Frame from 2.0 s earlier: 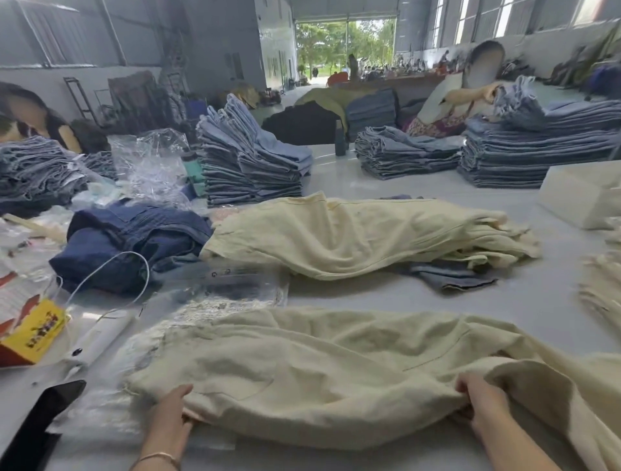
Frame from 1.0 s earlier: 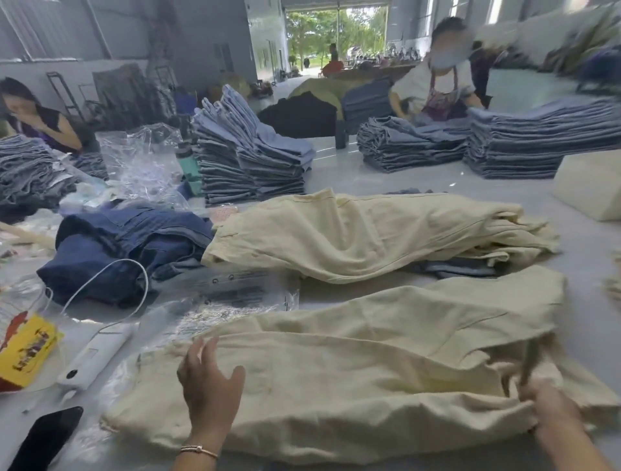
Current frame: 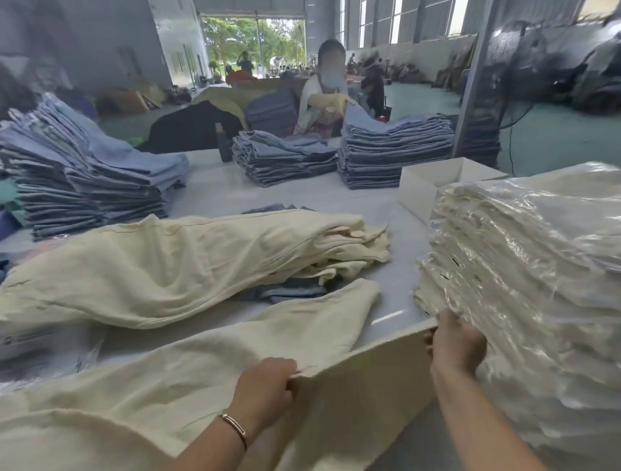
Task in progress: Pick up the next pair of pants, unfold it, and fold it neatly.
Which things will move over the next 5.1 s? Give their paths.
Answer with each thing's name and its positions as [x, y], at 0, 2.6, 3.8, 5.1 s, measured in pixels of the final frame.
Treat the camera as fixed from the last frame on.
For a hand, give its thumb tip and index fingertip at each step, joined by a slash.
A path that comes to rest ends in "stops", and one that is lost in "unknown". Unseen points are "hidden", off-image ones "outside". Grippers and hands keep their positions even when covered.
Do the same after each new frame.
cream pants: [213, 403] [222, 395] [57, 425] [164, 391]
left hand: [289, 379]/[294, 369] [77, 463]/[92, 437] outside [146, 376]/[153, 344]
right hand: [441, 315]/[428, 327] [294, 338]/[302, 314] [6, 376]/[6, 382] [263, 346]/[270, 338]

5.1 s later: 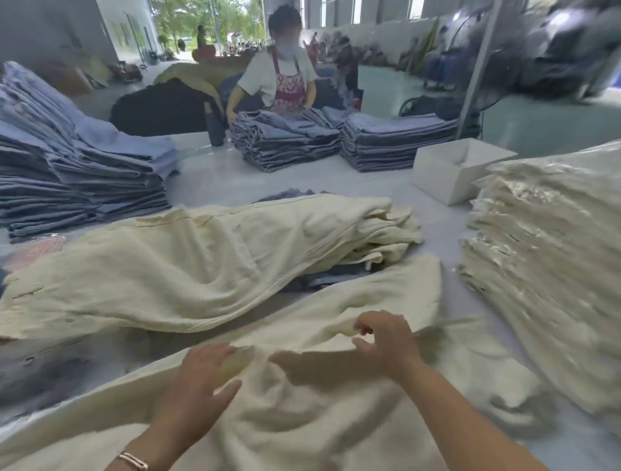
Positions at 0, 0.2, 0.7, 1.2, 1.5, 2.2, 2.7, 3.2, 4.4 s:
cream pants: [262, 393] [312, 376] [346, 370] [339, 349] [350, 342] [333, 372] [379, 389] [389, 367] [354, 322]
left hand: [240, 380]/[236, 345] [311, 361]/[308, 349] [368, 378]/[367, 326] [389, 339]/[387, 343] [392, 324]/[393, 327] [370, 378]/[373, 370] [412, 379]/[392, 330] [291, 402]/[260, 400] [331, 322]/[320, 297]
right hand: [354, 335]/[355, 326] [462, 320]/[451, 306] [489, 331]/[488, 335] [446, 285]/[437, 280] [477, 267]/[469, 246] [484, 344]/[473, 325] [552, 335]/[557, 330] [547, 278]/[567, 271] [448, 269]/[428, 255]

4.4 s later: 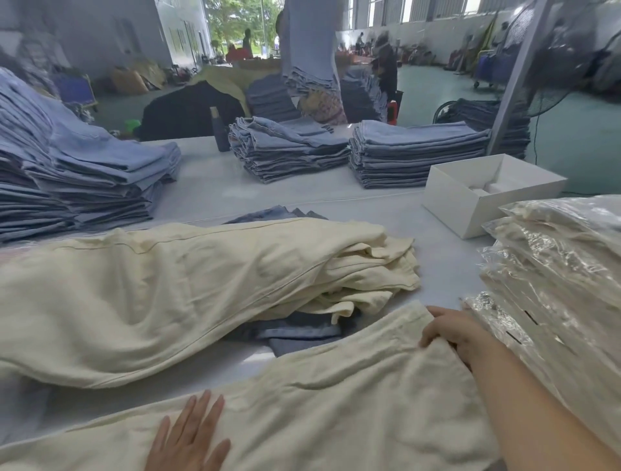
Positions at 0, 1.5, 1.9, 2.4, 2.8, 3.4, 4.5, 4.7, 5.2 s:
cream pants: [272, 418] outside outside outside outside outside outside outside outside
left hand: [231, 419]/[233, 374] outside outside outside outside outside outside outside outside
right hand: [426, 348]/[405, 320] outside outside outside outside outside/[489, 456] outside outside outside

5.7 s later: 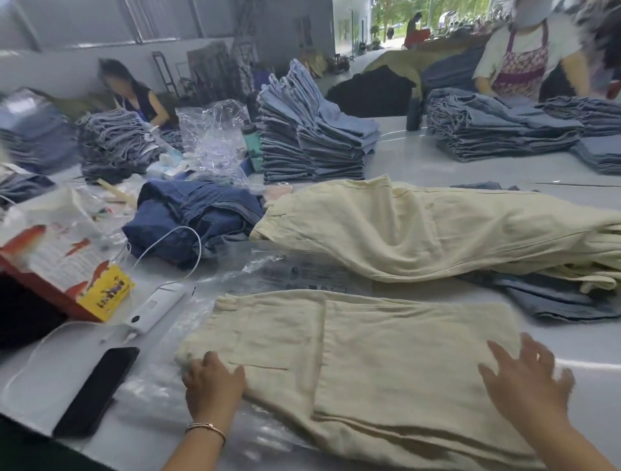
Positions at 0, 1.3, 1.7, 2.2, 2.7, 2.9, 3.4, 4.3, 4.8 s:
cream pants: [364, 369] [451, 376] [462, 385] [453, 380] [481, 387] [485, 392] [518, 399] [604, 423] outside
clear plastic bag: [262, 286] [262, 286] [262, 286] [262, 286] [249, 340] [250, 340] [244, 338] [269, 342] [269, 340]
left hand: [239, 366]/[214, 358] [382, 337]/[365, 322] [417, 387]/[403, 344] [385, 370]/[358, 336] [306, 417]/[316, 406] [303, 441]/[312, 415] [327, 350]/[334, 360] [514, 401]/[497, 404] [508, 396]/[482, 404]
right hand: [481, 359]/[488, 338] [524, 376]/[508, 327] [547, 355]/[531, 332] [485, 362]/[543, 337] [505, 374]/[528, 336] [412, 403]/[421, 355] [461, 401]/[484, 364] [595, 377]/[603, 334] outside/[590, 374]

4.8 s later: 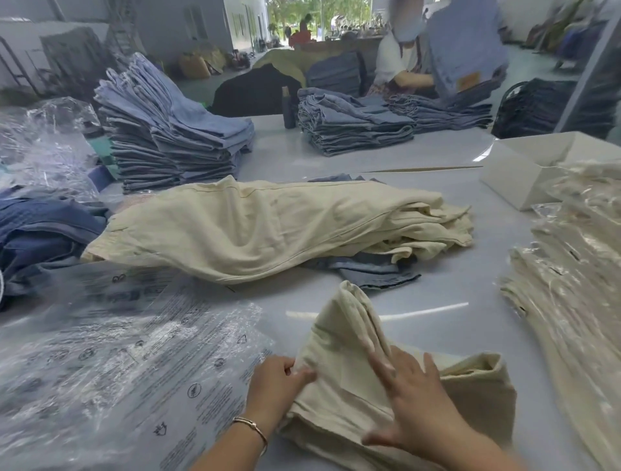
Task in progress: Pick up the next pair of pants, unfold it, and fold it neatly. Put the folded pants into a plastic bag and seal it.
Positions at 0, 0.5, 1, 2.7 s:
cream pants: [393, 388] [397, 402] [422, 367] hidden
clear plastic bag: [136, 369] [110, 388] [92, 410] hidden
left hand: [317, 372]/[289, 387] [290, 399]/[292, 381] [261, 431]/[255, 430] unknown
right hand: [363, 432]/[363, 338] [363, 433]/[341, 362] [411, 352]/[398, 312] unknown

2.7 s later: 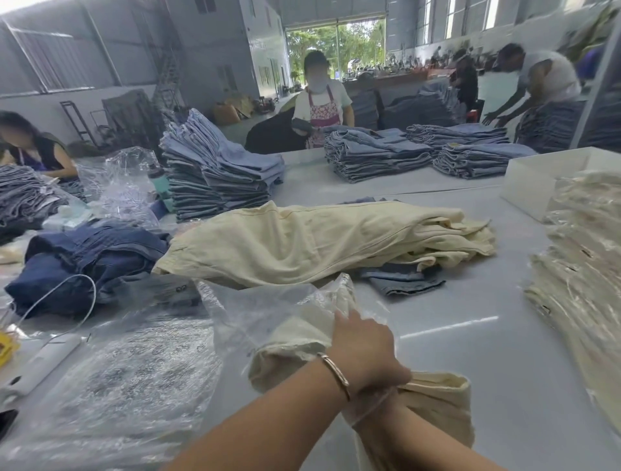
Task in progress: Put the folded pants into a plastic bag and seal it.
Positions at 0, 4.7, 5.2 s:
clear plastic bag: hidden [370, 344] [367, 356]

